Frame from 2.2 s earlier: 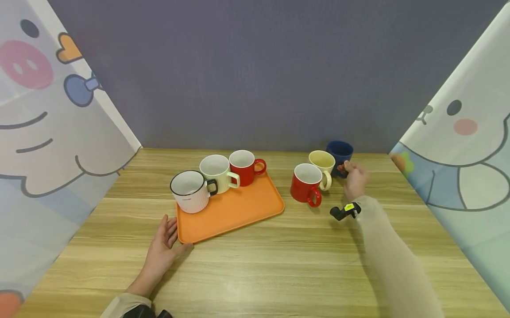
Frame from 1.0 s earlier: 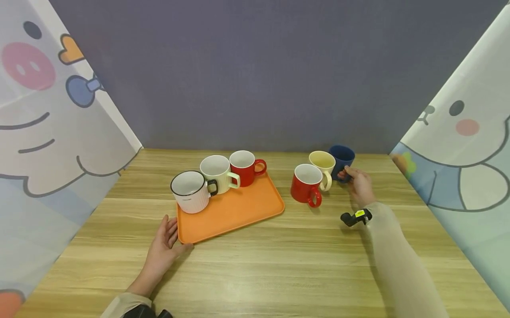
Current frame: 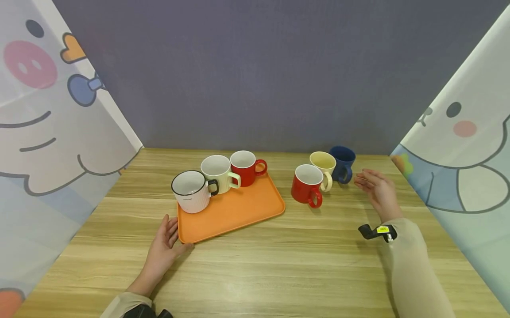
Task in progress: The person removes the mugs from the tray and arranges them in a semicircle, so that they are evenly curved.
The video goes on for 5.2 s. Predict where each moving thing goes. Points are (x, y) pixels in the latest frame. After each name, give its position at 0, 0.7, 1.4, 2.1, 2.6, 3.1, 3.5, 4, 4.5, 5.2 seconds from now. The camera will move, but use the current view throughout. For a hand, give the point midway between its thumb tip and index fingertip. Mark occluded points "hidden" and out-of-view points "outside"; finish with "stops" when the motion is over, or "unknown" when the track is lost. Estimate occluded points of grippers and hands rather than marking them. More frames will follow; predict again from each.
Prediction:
right hand: (367, 172) (338, 168) (296, 166) (271, 164) (269, 164) (265, 161) (260, 167) (254, 178) stops

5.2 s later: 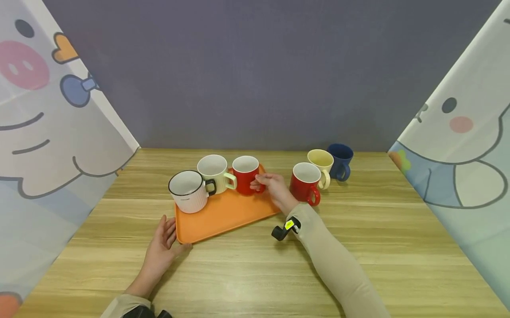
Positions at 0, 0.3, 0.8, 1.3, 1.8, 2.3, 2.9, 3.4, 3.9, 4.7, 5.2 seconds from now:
red mug with white interior: (246, 174) (247, 173) (250, 169) (262, 160) (276, 152) (295, 148) (319, 146) (341, 147) (362, 148) (376, 158) (368, 164)
right hand: (252, 179) (254, 177) (259, 173) (272, 166) (289, 159) (310, 154) (336, 153) (357, 154) (378, 155) (391, 163) (383, 170)

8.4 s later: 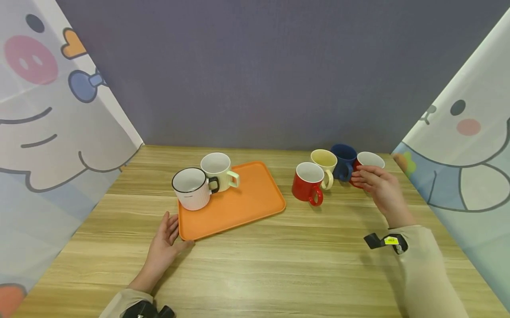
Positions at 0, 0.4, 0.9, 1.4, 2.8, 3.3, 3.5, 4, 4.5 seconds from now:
right hand: (362, 170) (332, 175) (295, 182) (264, 186) (229, 174) (225, 181) (225, 182) (225, 180) (234, 178)

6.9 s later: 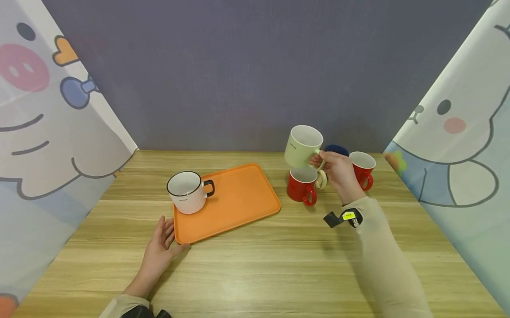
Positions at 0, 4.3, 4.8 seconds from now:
pale green mug: (303, 147) (384, 184) (384, 185)
right hand: (319, 153) (403, 196) unknown

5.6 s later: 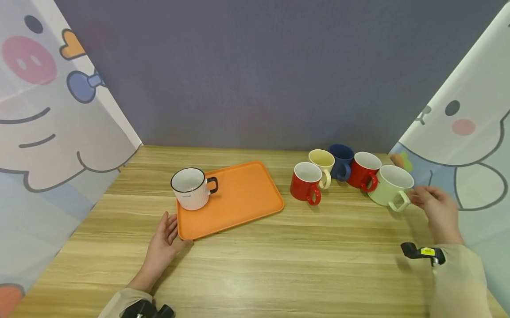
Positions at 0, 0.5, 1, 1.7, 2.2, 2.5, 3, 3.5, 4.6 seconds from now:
right hand: (424, 189) (417, 174) (378, 169) (321, 167) (290, 169) (273, 171) (244, 179) (223, 181) (202, 192)

